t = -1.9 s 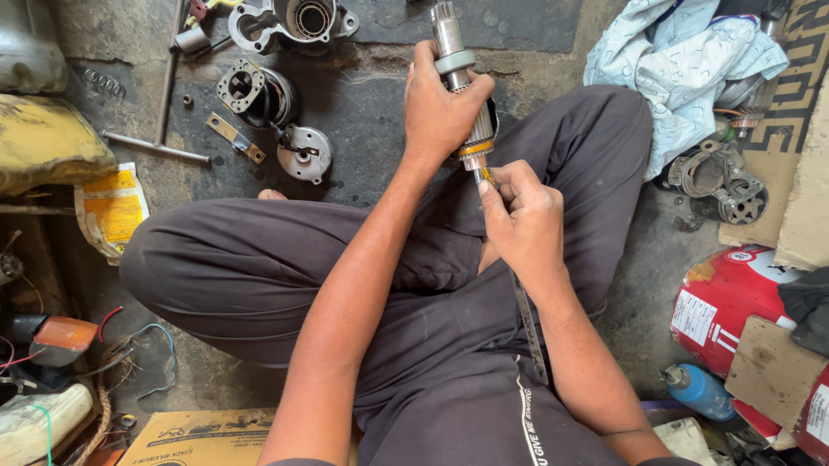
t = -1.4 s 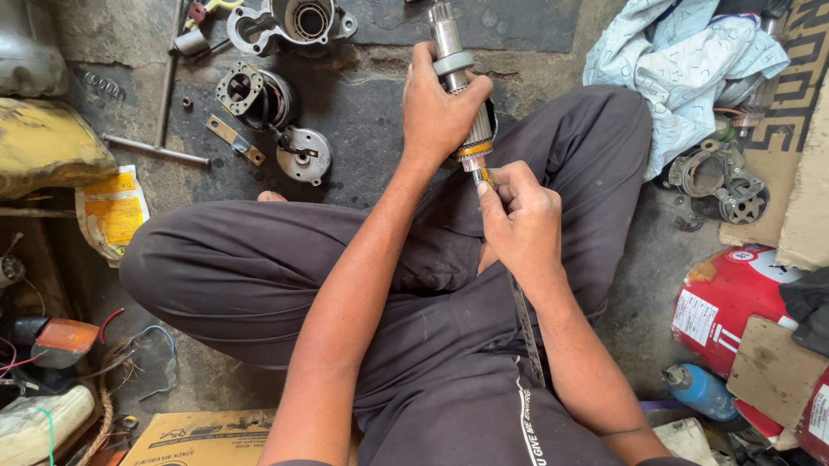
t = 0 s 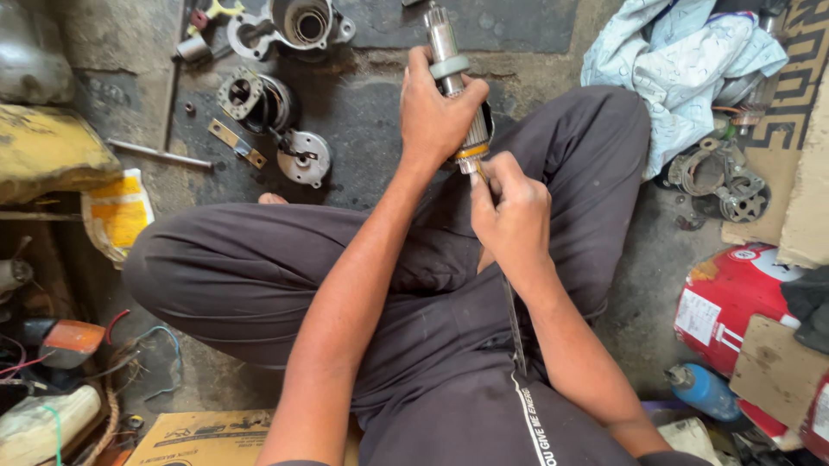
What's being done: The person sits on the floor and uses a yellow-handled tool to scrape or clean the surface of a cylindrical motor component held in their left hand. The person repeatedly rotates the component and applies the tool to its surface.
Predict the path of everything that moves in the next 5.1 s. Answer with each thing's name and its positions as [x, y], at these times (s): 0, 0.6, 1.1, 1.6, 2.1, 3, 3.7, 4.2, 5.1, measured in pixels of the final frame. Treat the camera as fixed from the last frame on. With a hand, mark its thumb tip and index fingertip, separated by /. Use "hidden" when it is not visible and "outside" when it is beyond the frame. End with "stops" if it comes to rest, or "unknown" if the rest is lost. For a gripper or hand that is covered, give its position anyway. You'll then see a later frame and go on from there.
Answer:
yellow-tipped hacksaw blade: [505, 269] [504, 270] [508, 271] [501, 268] [501, 270] [503, 288] [506, 274] [513, 277] [501, 266]

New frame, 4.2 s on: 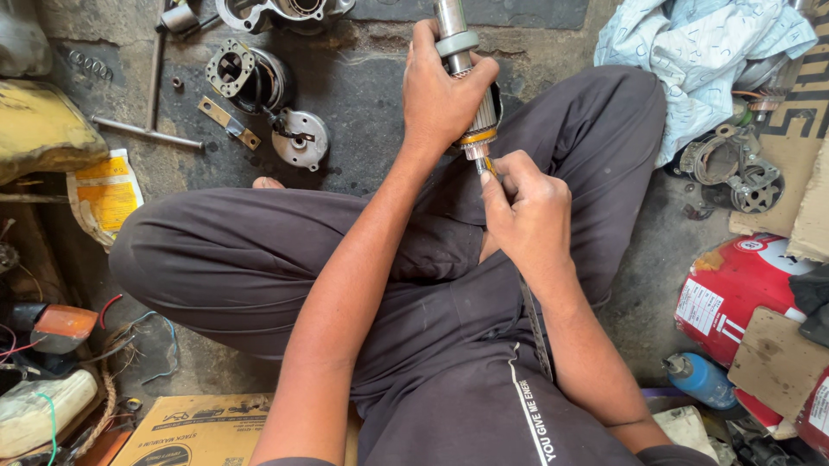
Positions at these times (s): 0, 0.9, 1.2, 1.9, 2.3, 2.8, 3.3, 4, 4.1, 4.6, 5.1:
yellow-tipped hacksaw blade: [519, 269] [508, 258] [507, 259] [509, 268] [508, 262] [508, 265] [504, 262] [508, 269] [515, 269] [517, 270] [502, 262]

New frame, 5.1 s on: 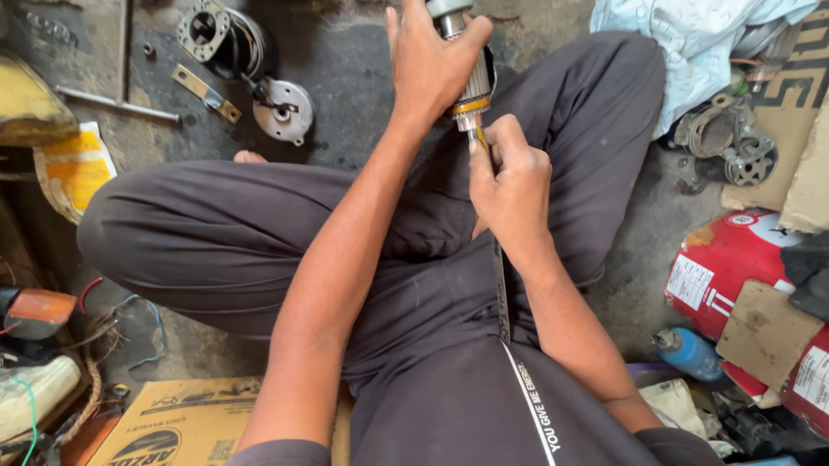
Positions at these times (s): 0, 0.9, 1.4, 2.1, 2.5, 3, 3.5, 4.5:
yellow-tipped hacksaw blade: [496, 238] [531, 254] [507, 237] [505, 237] [504, 250] [496, 228] [516, 239] [500, 239]
left hand: [482, 23]/[447, 2] [473, 19]/outside [474, 26]/[439, 2] [474, 23]/outside [476, 22]/outside [477, 20]/outside [480, 21]/outside [480, 16]/outside
right hand: [481, 146]/[491, 151] [524, 165]/[537, 159] [488, 149]/[492, 147] [482, 150]/[487, 146] [483, 148]/[490, 153] [477, 133]/[487, 142] [487, 147]/[499, 151] [478, 139]/[489, 147]

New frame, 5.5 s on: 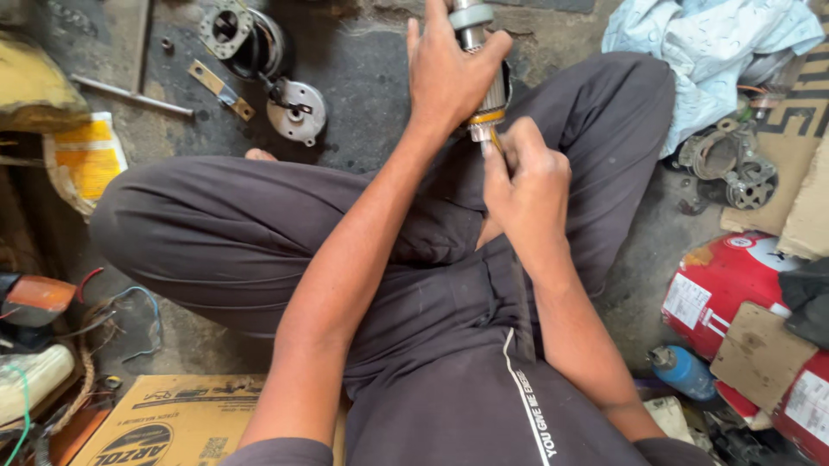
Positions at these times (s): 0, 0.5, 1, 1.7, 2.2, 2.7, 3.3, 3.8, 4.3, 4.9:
yellow-tipped hacksaw blade: [514, 246] [537, 255] [525, 246] [526, 246] [523, 247] [523, 248] [519, 249] [516, 244] [534, 251] [533, 242]
left hand: [503, 31]/outside [500, 30]/[466, 4] [497, 31]/[466, 5] [494, 33]/[466, 9] [493, 33]/[464, 11] [492, 29]/[462, 4] [492, 33]/[465, 8] [491, 41]/[462, 18] [505, 33]/[472, 12] [504, 33]/[474, 10]
right hand: [494, 146]/[509, 156] [519, 158]/[529, 167] [495, 150]/[506, 159] [494, 148]/[505, 159] [496, 141]/[511, 149] [494, 142]/[509, 148] [495, 148]/[509, 154] [490, 149]/[505, 158] [508, 142]/[521, 147] [507, 142]/[523, 145]

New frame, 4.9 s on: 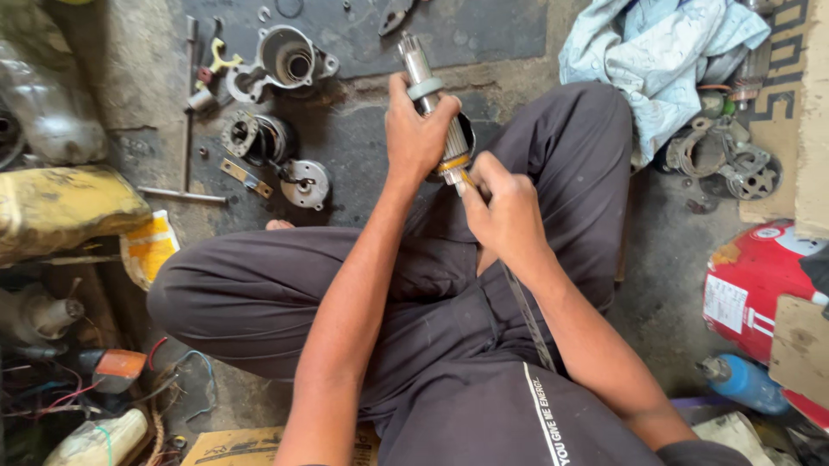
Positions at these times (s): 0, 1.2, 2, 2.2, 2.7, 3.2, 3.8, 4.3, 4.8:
yellow-tipped hacksaw blade: [506, 269] [524, 272] [506, 276] [500, 271] [502, 270] [502, 274] [525, 306] [542, 254] [494, 275]
right hand: [465, 185]/[479, 186] [502, 194]/[515, 184] [465, 193]/[475, 195] [463, 192]/[473, 195] [463, 191]/[472, 194] [462, 190]/[474, 195] [473, 230]/[479, 227] [526, 174]/[547, 140] [462, 204]/[465, 193]

